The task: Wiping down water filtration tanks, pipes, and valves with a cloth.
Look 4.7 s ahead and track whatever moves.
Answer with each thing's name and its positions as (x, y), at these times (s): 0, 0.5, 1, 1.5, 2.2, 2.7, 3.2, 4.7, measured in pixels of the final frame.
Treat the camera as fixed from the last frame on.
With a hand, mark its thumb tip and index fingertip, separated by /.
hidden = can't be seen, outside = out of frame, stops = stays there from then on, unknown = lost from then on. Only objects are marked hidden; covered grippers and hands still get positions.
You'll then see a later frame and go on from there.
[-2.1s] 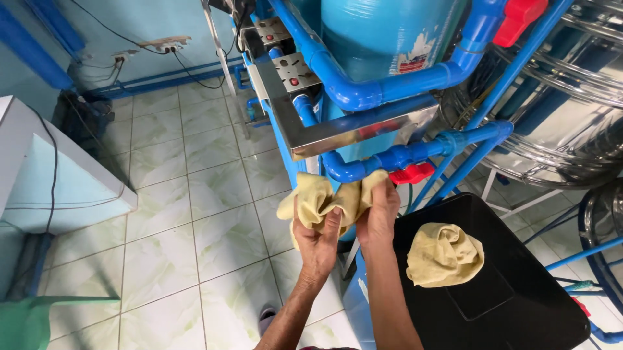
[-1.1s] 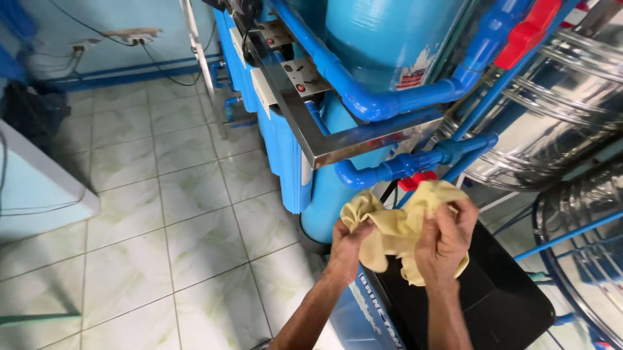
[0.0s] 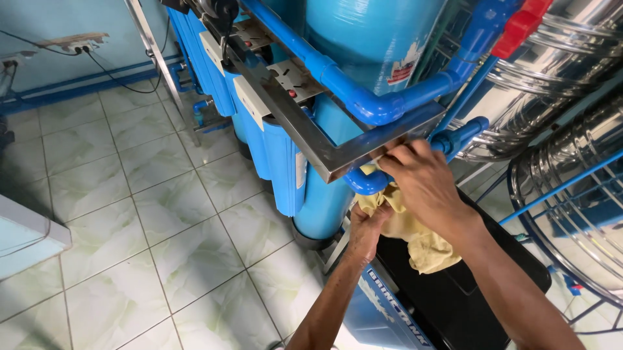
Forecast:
yellow cleaning cloth: (395, 206) (402, 202) (406, 203) (405, 195) (411, 204) (441, 234) (407, 218) (365, 204)
left hand: (390, 205)/(391, 196) (386, 201)/(389, 192) (399, 196)/(398, 191) (399, 195)/(399, 190) (397, 200)/(396, 193) (430, 243)/(435, 233) (403, 223)/(409, 220) (360, 210)/(358, 196)
right hand: (403, 177)/(381, 159) (434, 213)/(414, 191) (422, 202)/(414, 182) (420, 199)/(414, 181) (431, 205)/(424, 191) (467, 179)/(448, 153) (402, 168)/(400, 159) (378, 195)/(384, 169)

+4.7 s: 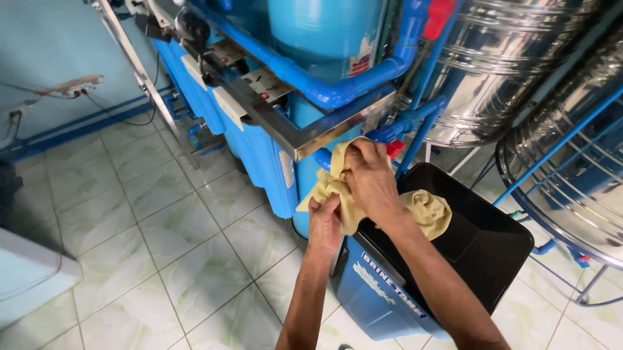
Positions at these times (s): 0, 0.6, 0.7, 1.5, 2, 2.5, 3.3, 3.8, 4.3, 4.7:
yellow cleaning cloth: (338, 187) (377, 203) (397, 207) (438, 153) (437, 142) (430, 133) (433, 125) (421, 120) (438, 145) (439, 111)
left hand: (336, 194)/(334, 182) (363, 207)/(364, 194) (379, 213)/(380, 200) (441, 166)/(434, 159) (436, 161)/(430, 154) (426, 154)/(422, 147) (419, 156)/(415, 147) (418, 147)/(416, 137) (424, 140)/(420, 136) (429, 143)/(428, 132)
right hand: (346, 175)/(347, 151) (391, 198)/(393, 183) (419, 194)/(424, 183) (445, 126)/(453, 117) (437, 118)/(444, 105) (430, 128)/(436, 122) (441, 129)/(441, 115) (422, 116)/(425, 107) (450, 144)/(446, 136) (451, 115)/(453, 93)

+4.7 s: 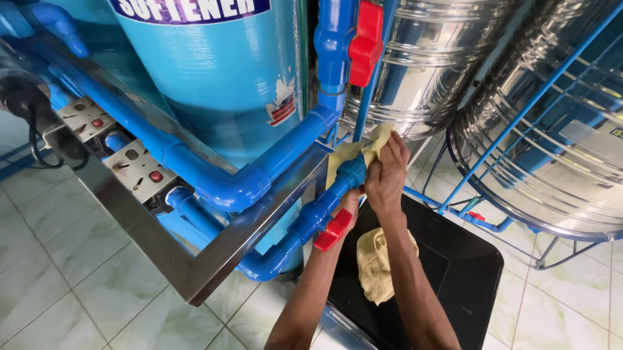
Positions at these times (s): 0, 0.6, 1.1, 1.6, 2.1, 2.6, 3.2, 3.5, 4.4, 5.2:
yellow cleaning cloth: (364, 152) (380, 156) (371, 191) (366, 184) (370, 176) (359, 194) (352, 209) (349, 207) (352, 203) (350, 211)
left hand: (361, 186)/(358, 171) (375, 184)/(363, 166) (360, 213)/(340, 200) (363, 218)/(345, 206) (358, 216)/(344, 205) (360, 219)/(356, 214) (357, 234)/(350, 218) (350, 231)/(342, 218) (352, 231)/(342, 210) (342, 239)/(330, 223)
right hand: (378, 163)/(374, 137) (384, 165)/(381, 149) (386, 182)/(379, 171) (385, 148)/(369, 148) (384, 166)/(373, 150) (382, 143)/(366, 145) (361, 173)/(349, 173) (362, 183)/(353, 174) (357, 191)/(358, 183) (365, 183)/(351, 179)

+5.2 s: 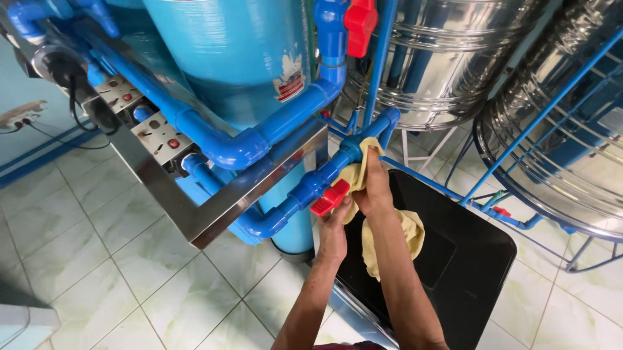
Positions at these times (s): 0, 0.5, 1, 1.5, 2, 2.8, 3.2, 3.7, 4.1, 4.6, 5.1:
yellow cleaning cloth: (356, 175) (352, 177) (355, 192) (354, 219) (385, 230) (352, 126) (341, 119) (352, 136) (346, 149) (355, 165) (342, 157)
left hand: (346, 200)/(337, 186) (345, 203)/(333, 188) (344, 206)/(342, 194) (340, 215)/(336, 205) (341, 231)/(355, 215) (380, 180)/(376, 150) (377, 177)/(373, 147) (366, 180)/(370, 163) (362, 187)/(366, 178) (365, 198)/(363, 183) (362, 192)/(363, 181)
right hand: (372, 148)/(360, 146) (354, 152)/(350, 152) (367, 175)/(361, 168) (429, 221)/(426, 208) (413, 192)/(397, 177) (346, 108)/(333, 94) (332, 90)/(320, 73) (350, 97)/(351, 83) (339, 118)/(337, 103) (341, 141)/(340, 129) (337, 138)/(328, 129)

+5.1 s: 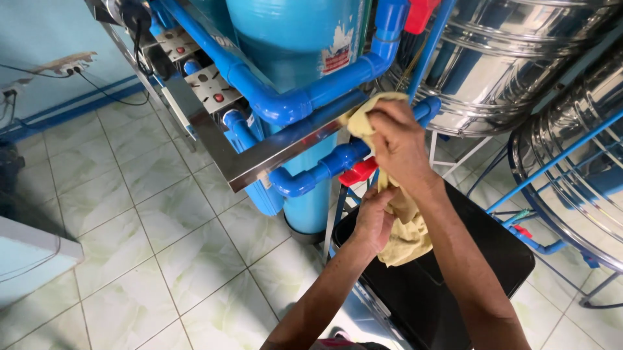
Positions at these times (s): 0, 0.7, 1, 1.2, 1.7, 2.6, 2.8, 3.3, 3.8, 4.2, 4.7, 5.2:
yellow cleaning cloth: (380, 151) (400, 197) (345, 206) (332, 204) (353, 207) (341, 185) (349, 195) (337, 211) (342, 198) (305, 228) (294, 271) (331, 209)
left hand: (392, 189)/(395, 179) (365, 231)/(367, 213) (327, 228)/(324, 213) (315, 208)/(307, 196) (343, 214)/(334, 197) (343, 182)/(335, 173) (347, 183)/(341, 177) (330, 226)/(329, 222) (336, 197)/(333, 183) (311, 243)/(311, 238) (273, 285)/(275, 279) (308, 277)/(297, 227)
right hand: (379, 130)/(373, 120) (422, 177)/(429, 163) (369, 189)/(380, 176) (343, 185)/(351, 174) (375, 176)/(372, 159) (367, 177)/(364, 165) (357, 190)/(358, 184) (342, 214)/(350, 204) (347, 207)/(351, 192) (307, 231)/(307, 223) (310, 252)/(305, 246) (342, 194)/(389, 145)

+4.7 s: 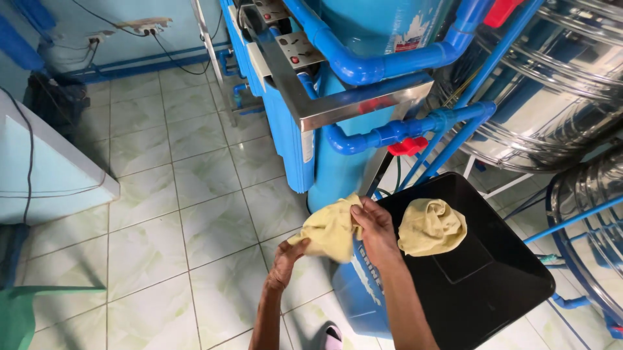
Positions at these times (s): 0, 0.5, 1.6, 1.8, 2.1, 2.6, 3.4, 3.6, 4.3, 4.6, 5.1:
yellow cleaning cloth: (330, 229) (402, 154) outside outside outside outside outside outside outside outside outside
left hand: (304, 243)/(306, 239) (365, 212)/(362, 170) outside outside outside outside outside outside outside outside outside
right hand: (355, 209)/(350, 204) (416, 140)/(474, 98) outside outside outside outside outside outside outside outside outside

